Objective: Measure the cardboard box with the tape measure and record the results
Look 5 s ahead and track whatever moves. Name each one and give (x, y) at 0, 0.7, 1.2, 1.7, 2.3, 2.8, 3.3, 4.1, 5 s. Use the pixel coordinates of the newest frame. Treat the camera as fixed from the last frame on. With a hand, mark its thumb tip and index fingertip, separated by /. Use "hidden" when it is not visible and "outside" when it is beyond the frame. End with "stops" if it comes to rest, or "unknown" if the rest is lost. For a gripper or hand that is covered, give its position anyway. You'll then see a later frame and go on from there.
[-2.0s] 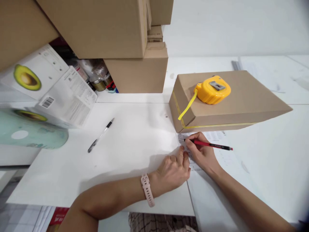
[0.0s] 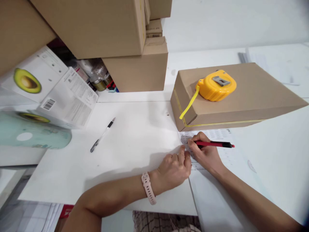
red and black pen: (211, 144) (211, 143) (212, 143) (211, 144) (241, 166) (219, 160) stops
yellow tape measure: (218, 86) (218, 86) (218, 86) (218, 86) (218, 86) (221, 85) (257, 104) (131, 103) (162, 87)
left hand: (187, 162)/(187, 152) (188, 162)/(187, 151) (185, 162)/(187, 154) (186, 162)/(187, 154) (188, 159)/(188, 158) (241, 93)/(242, 62) outside/(301, 99) (150, 97)/(140, 84) (186, 71)/(177, 76)
right hand: (189, 139)/(196, 146) (189, 139)/(196, 146) (190, 140)/(197, 146) (190, 140)/(196, 145) (238, 158)/(224, 146) (238, 156)/(230, 147) (303, 153)/(281, 138) outside (266, 74)/(255, 86)

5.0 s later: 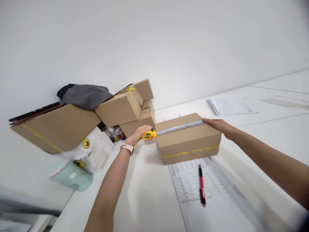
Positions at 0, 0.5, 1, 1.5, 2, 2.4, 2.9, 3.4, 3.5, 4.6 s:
yellow tape measure: (149, 135) (170, 181) (218, 188) (222, 192) (161, 176) (163, 169) (161, 152) (209, 195) (207, 196) (224, 203)
cardboard box with yellow tape: (188, 138) (188, 138) (188, 138) (188, 138) (188, 138) (187, 139) (189, 133) (184, 128) stops
left hand: (153, 128)/(154, 129) (174, 173)/(179, 170) (210, 168)/(216, 169) (226, 180)/(217, 175) (166, 174)/(159, 162) (168, 167)/(163, 157) (172, 151)/(163, 141) (223, 200)/(210, 183) (222, 201)/(209, 184) (251, 221)/(224, 190)
right hand: (201, 119)/(204, 125) (195, 107)/(197, 113) (174, 117)/(180, 120) (175, 116)/(178, 119) (219, 121)/(215, 124) (214, 126)/(209, 123) (196, 109)/(197, 115) (187, 101)/(191, 115) (186, 101)/(191, 115) (181, 108)/(189, 114)

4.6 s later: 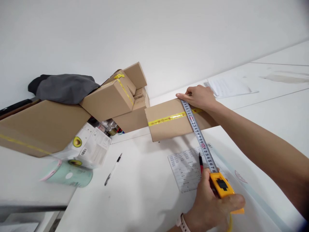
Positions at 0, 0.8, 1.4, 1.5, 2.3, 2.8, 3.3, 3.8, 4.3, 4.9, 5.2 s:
red and black pen: (201, 164) (201, 164) (201, 164) (201, 164) (207, 175) (210, 174) (234, 187) (190, 159) (191, 162) stops
yellow tape measure: (225, 191) outside outside outside (173, 132) (175, 125) (171, 126) stops
cardboard box with yellow tape: (180, 118) (188, 134) (190, 126) stops
left hand: (253, 208)/(224, 177) outside/(208, 213) outside/(201, 195) outside/(194, 193) (190, 153)/(182, 129) (187, 137)/(182, 119) (182, 181)/(182, 175) (182, 183)/(181, 173) (180, 181)/(180, 173) stops
right hand: (177, 94)/(187, 100) (206, 133)/(208, 131) (260, 203)/(242, 201) (235, 229)/(220, 220) (204, 171)/(205, 173) (208, 173)/(203, 173) (218, 178)/(227, 186) (177, 158)/(179, 160) (178, 160)/(185, 165) stops

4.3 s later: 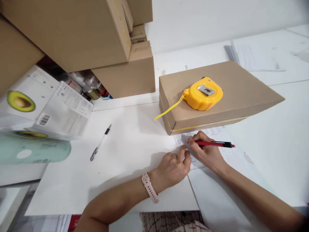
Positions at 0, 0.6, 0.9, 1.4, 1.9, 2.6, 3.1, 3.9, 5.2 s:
red and black pen: (211, 144) (209, 144) (210, 144) (210, 143) (211, 142) (213, 142) (212, 142) (220, 143) (253, 183)
yellow tape measure: (204, 94) (204, 94) (204, 94) (204, 94) (204, 94) (204, 94) (204, 94) (204, 94) (251, 135)
left hand: (187, 160)/(187, 152) (186, 159)/(187, 152) (186, 159)/(187, 151) (185, 161)/(189, 151) (185, 161)/(189, 151) (185, 161)/(189, 151) (185, 161)/(189, 151) (185, 162)/(188, 152) outside/(245, 100)
right hand: (189, 139)/(195, 145) (187, 140)/(194, 146) (188, 139)/(195, 145) (189, 139)/(195, 145) (190, 138)/(196, 144) (190, 138)/(198, 144) (191, 138)/(198, 144) (196, 137)/(203, 144) outside/(283, 114)

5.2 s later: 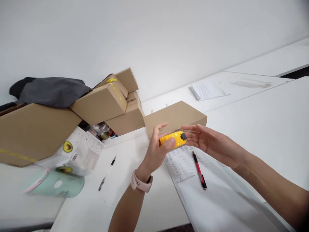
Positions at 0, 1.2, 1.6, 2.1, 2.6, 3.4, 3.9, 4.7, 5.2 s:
yellow tape measure: (173, 140) (137, 130) (149, 147) (190, 143) (199, 149) (150, 150) (174, 151) (196, 164) (200, 193)
cardboard box with yellow tape: (175, 121) (175, 121) (175, 121) (175, 121) (175, 121) (175, 128) (169, 117) (169, 119) (169, 124)
left hand: (175, 137)/(168, 125) (133, 123)/(138, 127) (151, 146)/(151, 138) (189, 137)/(190, 138) (200, 141)/(197, 141) (152, 147)/(147, 141) (178, 149)/(173, 138) (209, 175)/(193, 155) (215, 218)/(196, 175)
right hand: (194, 124)/(181, 128) (184, 106)/(188, 112) (186, 97)/(190, 103) (158, 105)/(164, 107) (160, 110)/(168, 110) (190, 105)/(186, 108) (171, 97)/(168, 98) (172, 101)/(162, 100) (169, 107)/(168, 104)

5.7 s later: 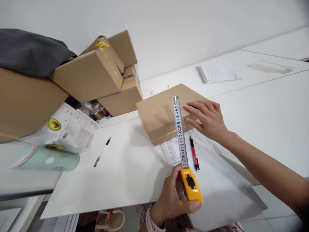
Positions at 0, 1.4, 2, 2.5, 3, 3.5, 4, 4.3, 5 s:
red and black pen: (194, 153) (195, 154) (200, 150) (195, 141) (190, 138) (189, 136) (188, 136) (187, 135) (190, 135)
yellow tape measure: (191, 186) (183, 178) (152, 108) stops
cardboard box with yellow tape: (174, 114) (170, 108) stops
left hand: (203, 209)/(191, 172) (192, 196)/(167, 152) (156, 113)/(154, 103) (177, 159)/(176, 149) stops
right hand: (186, 118)/(183, 107) (188, 146)/(193, 140) (205, 152)/(197, 145) (174, 137)/(176, 141) (170, 135)/(177, 140) (170, 135)/(178, 141) (169, 135)/(178, 140) (169, 135)/(178, 140) (172, 134)/(179, 139)

